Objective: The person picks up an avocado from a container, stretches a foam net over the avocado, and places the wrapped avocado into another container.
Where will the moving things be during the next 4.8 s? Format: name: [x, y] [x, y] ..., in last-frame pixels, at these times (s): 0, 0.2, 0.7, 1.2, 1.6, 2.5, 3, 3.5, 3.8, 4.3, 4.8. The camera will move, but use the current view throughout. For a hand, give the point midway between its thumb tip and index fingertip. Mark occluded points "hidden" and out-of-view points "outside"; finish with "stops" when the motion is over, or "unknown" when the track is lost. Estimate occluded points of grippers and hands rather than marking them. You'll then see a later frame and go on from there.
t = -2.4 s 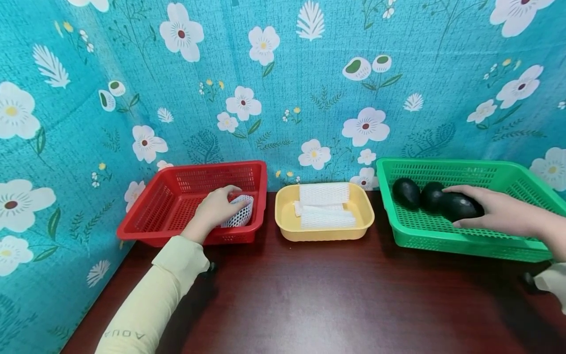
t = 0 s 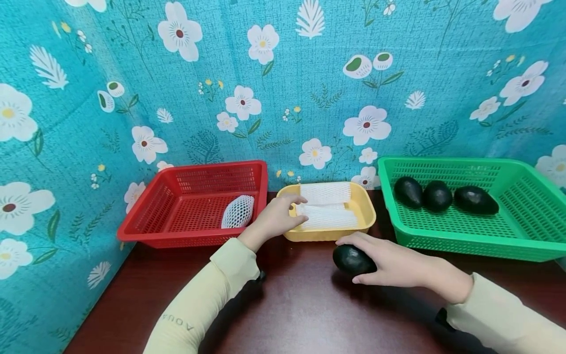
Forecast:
dark green avocado: [355, 261] [350, 265] [340, 276] stops
white foam net sleeve: [330, 217] [330, 217] [330, 217] [330, 217] [330, 217] [329, 214] [328, 211] [327, 207] [328, 206] [320, 213] [315, 217]
left hand: [312, 211] [315, 213] [315, 216] [318, 219] [319, 223] [318, 213] [316, 211] [316, 210] [315, 210] [306, 216] [300, 222]
right hand: [350, 262] [345, 267] [337, 276] [335, 278] [334, 280] [335, 278] [334, 276] [335, 269] [338, 258] [352, 237] [361, 225]

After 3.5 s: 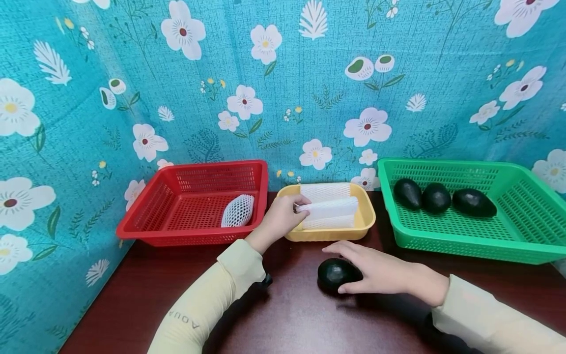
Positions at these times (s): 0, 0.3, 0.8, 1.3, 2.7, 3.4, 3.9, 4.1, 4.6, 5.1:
white foam net sleeve: [327, 207] [329, 207] [321, 213] [316, 217] [315, 235] [305, 247] [306, 250] [307, 251] [311, 254] [312, 254]
left hand: [316, 210] [315, 210] [307, 216] [301, 222] [315, 239] [311, 238] [308, 241] [314, 244] [314, 243] [301, 238]
right hand: [335, 269] [338, 258] [353, 238] [362, 225] [337, 239] [337, 253] [340, 262] [341, 258] [339, 264] [349, 273]

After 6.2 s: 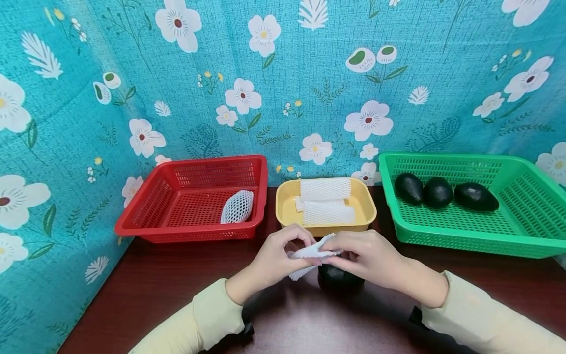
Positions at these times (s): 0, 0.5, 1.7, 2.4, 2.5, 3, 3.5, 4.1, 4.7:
white foam net sleeve: [312, 256] [311, 254] [311, 254] [307, 244] [306, 243] [298, 241] [288, 242] [283, 248] [285, 252]
left hand: [319, 256] [315, 245] [303, 239] [317, 248] [317, 249] [306, 247] [295, 248] [288, 253] [290, 257]
right hand: [329, 261] [333, 262] [339, 272] [326, 253] [325, 255] [328, 246] [337, 242] [343, 263] [340, 275]

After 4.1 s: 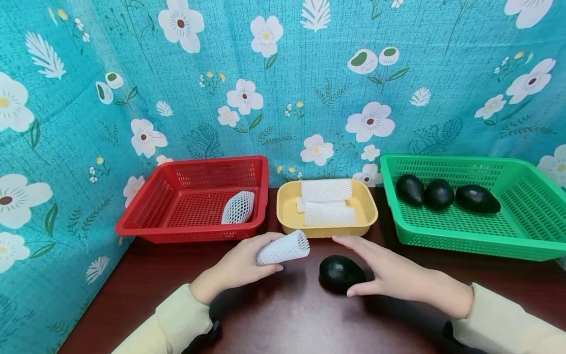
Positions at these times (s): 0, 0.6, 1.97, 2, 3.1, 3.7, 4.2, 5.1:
dark green avocado: [342, 273] [344, 273] [344, 263] [344, 262] [344, 255] [343, 256] [339, 256] [332, 255]
white foam net sleeve: [284, 249] [286, 253] [293, 257] [293, 257] [301, 258] [306, 255] stops
left hand: [289, 254] [291, 258] [297, 264] [297, 263] [306, 262] [312, 257] stops
right hand: [345, 264] [342, 276] [341, 262] [342, 261] [340, 255] stops

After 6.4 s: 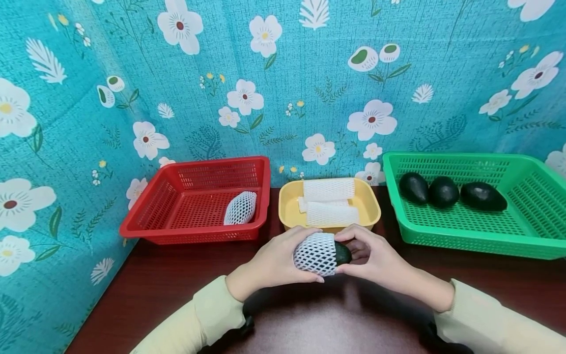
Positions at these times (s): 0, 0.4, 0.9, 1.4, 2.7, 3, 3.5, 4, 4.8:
dark green avocado: [325, 254] [325, 252] [327, 246] [321, 251] [318, 249] [317, 251] [315, 251] [313, 247] [318, 247]
left hand: [327, 256] [321, 251] [316, 249] [321, 254] [315, 249] [317, 250] [317, 252] [316, 248] [322, 247]
right hand: [340, 257] [343, 253] [352, 248] [348, 253] [350, 251] [348, 253] [347, 253] [353, 248] [393, 232]

